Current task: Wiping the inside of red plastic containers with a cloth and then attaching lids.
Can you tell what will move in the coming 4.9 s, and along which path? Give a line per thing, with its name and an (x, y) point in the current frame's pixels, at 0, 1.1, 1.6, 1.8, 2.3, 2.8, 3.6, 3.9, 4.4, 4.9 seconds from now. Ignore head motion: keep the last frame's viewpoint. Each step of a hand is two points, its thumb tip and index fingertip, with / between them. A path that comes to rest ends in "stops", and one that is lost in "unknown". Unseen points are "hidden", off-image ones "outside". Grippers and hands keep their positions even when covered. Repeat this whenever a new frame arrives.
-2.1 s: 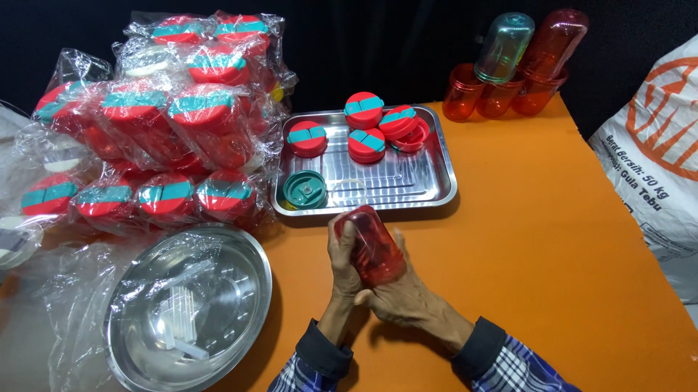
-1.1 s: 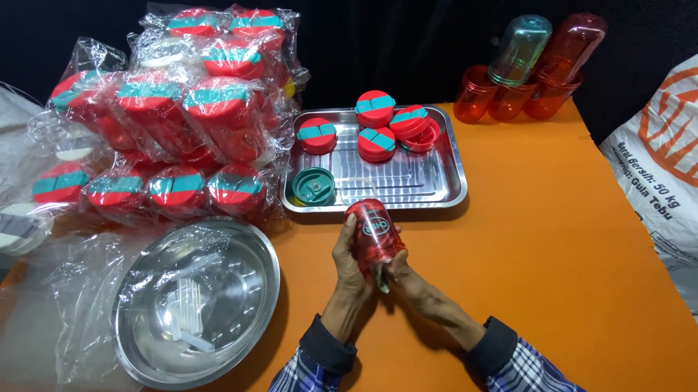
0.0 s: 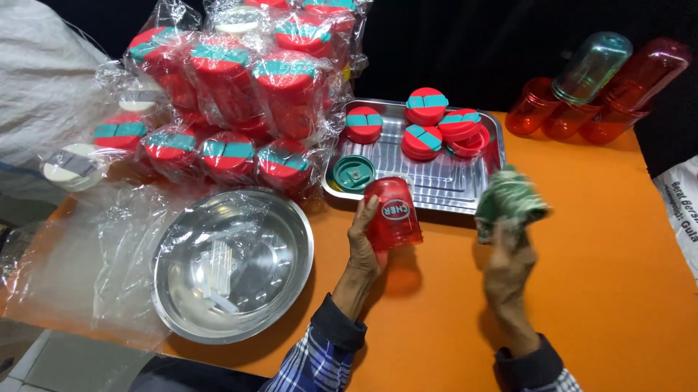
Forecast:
red translucent plastic container: (393, 215) (414, 237) (429, 253) (402, 224) (416, 226) (426, 234) (403, 220) (427, 245) (418, 265) (419, 271)
green leaf-patterned cloth: (509, 203) (438, 221) (456, 216) (429, 228) (446, 217) (460, 209) (429, 230) (454, 214) (439, 229) (445, 239)
left hand: (372, 199)/(376, 189) (418, 223)/(424, 213) (432, 240)/(442, 223) (391, 208)/(397, 197) (411, 215)/(418, 202) (423, 222)/(429, 211) (397, 204)/(400, 197) (440, 257)/(439, 218) (427, 250)/(442, 223) (425, 240)/(437, 238)
right hand: (478, 224)/(493, 225) (438, 252)/(435, 224) (471, 229)/(442, 225) (418, 271)/(437, 228) (436, 259)/(442, 216) (438, 257)/(443, 209) (416, 280)/(423, 235) (453, 244)/(465, 209) (448, 254)/(445, 225) (444, 271)/(440, 226)

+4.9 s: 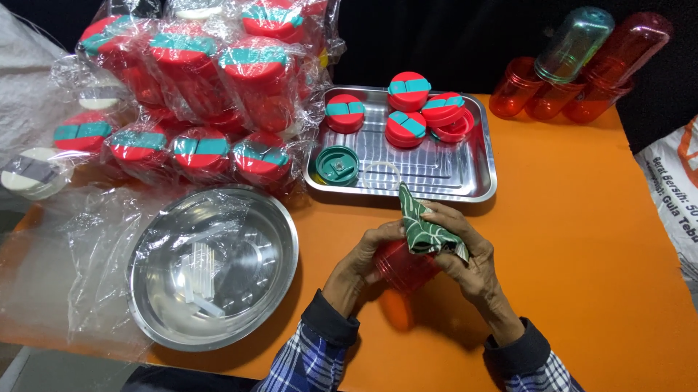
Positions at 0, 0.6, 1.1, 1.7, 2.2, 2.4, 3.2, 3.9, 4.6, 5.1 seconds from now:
red translucent plastic container: (406, 261) (403, 231) (398, 235) (417, 230) (423, 238) (429, 265) (405, 223) (424, 267) (418, 225) (402, 216)
green leaf-patterned cloth: (430, 229) (435, 224) (417, 216) (459, 209) (457, 205) (432, 221) (443, 222) (425, 228) (466, 218) (435, 223)
left hand: (410, 230)/(422, 227) (409, 206)/(409, 210) (393, 211)/(406, 205) (402, 206)/(406, 201) (426, 241)/(423, 220) (441, 269)/(446, 253) (391, 208)/(412, 208) (452, 274)/(452, 222) (422, 226)/(427, 206) (422, 223)/(408, 197)
right hand: (430, 261)/(424, 215) (412, 245)/(447, 211) (414, 245)/(426, 202) (418, 240)/(435, 198) (481, 217)/(425, 213) (456, 221)/(455, 248) (432, 247)/(428, 209) (441, 235)/(418, 235) (409, 261)/(431, 212) (399, 256)/(436, 207)

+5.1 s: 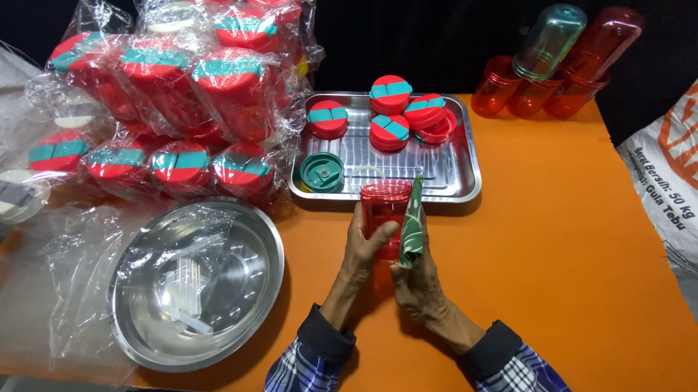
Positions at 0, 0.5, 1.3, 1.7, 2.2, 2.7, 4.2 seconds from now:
red translucent plastic container: (385, 219) (411, 234) (392, 227) (400, 224) (427, 233) (498, 219) (513, 222)
green leaf-patterned cloth: (412, 225) (437, 206) (454, 273) (453, 289) stops
left hand: (404, 225)/(391, 199) (425, 256)/(409, 212) (406, 233)/(398, 204) (419, 244)/(398, 205) (446, 267)/(407, 212) (449, 285)/(436, 239) (407, 234)/(398, 245)
right hand: (384, 260)/(418, 207) (442, 223)/(412, 226) (442, 250)/(462, 275) (446, 252)/(444, 230) (423, 277)/(434, 193) (493, 239)/(513, 180) (533, 197)/(538, 201)

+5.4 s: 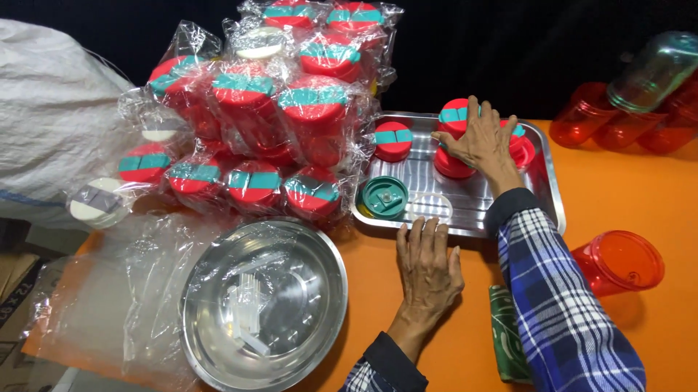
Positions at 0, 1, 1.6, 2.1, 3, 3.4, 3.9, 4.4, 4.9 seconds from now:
green leaf-patterned cloth: (506, 332) (506, 332) (506, 332) (535, 330) (451, 245) (446, 270) (448, 257) (460, 272) (474, 267)
red lid with teal flaps: (458, 117) (456, 204) (471, 286) (430, 256) (439, 265) (425, 252) (447, 277) (430, 253) (438, 258)
left hand: (457, 249)/(446, 226) (433, 250)/(407, 220) (450, 247)/(482, 254) (396, 231)/(437, 229) (417, 231)/(440, 228) (396, 229)/(423, 226) (434, 237)/(457, 239) (406, 229)/(430, 225) (406, 230)/(432, 235)
right hand: (438, 136)/(473, 98) (472, 188)/(454, 198) (499, 260)/(459, 271) (498, 351)/(532, 304) (455, 268)/(450, 258) (445, 316)/(437, 276) (477, 324)/(442, 266) (448, 324)/(454, 271) (483, 272)/(477, 253)

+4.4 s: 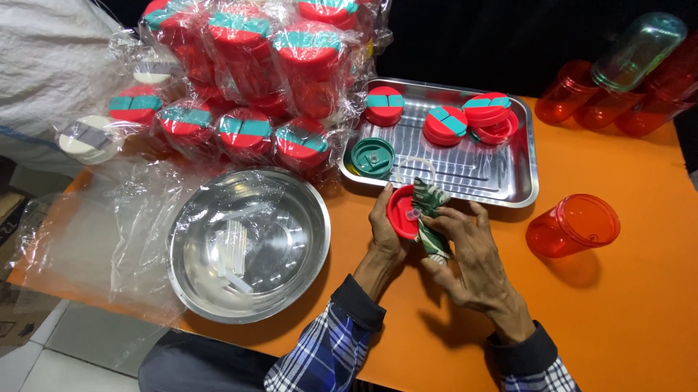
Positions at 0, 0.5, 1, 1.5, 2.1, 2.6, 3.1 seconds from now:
green leaf-patterned cloth: (432, 220) (447, 220) (428, 214) (433, 218) (405, 213) (437, 212) (447, 215)
red lid with teal flaps: (409, 212) (415, 215) (420, 217) (422, 216) (422, 218) (415, 218) (413, 221)
left hand: (388, 189)/(411, 187) (388, 188)/(412, 194) (413, 187)/(438, 194) (413, 185)/(431, 192) (404, 191)/(417, 191) (409, 191)/(429, 206) (408, 196)/(428, 200)
right hand: (417, 266)/(427, 221) (454, 226)/(450, 207) (398, 257)/(410, 218) (425, 276)/(420, 210) (411, 268)/(412, 235) (430, 255)/(434, 241) (441, 247)/(439, 217)

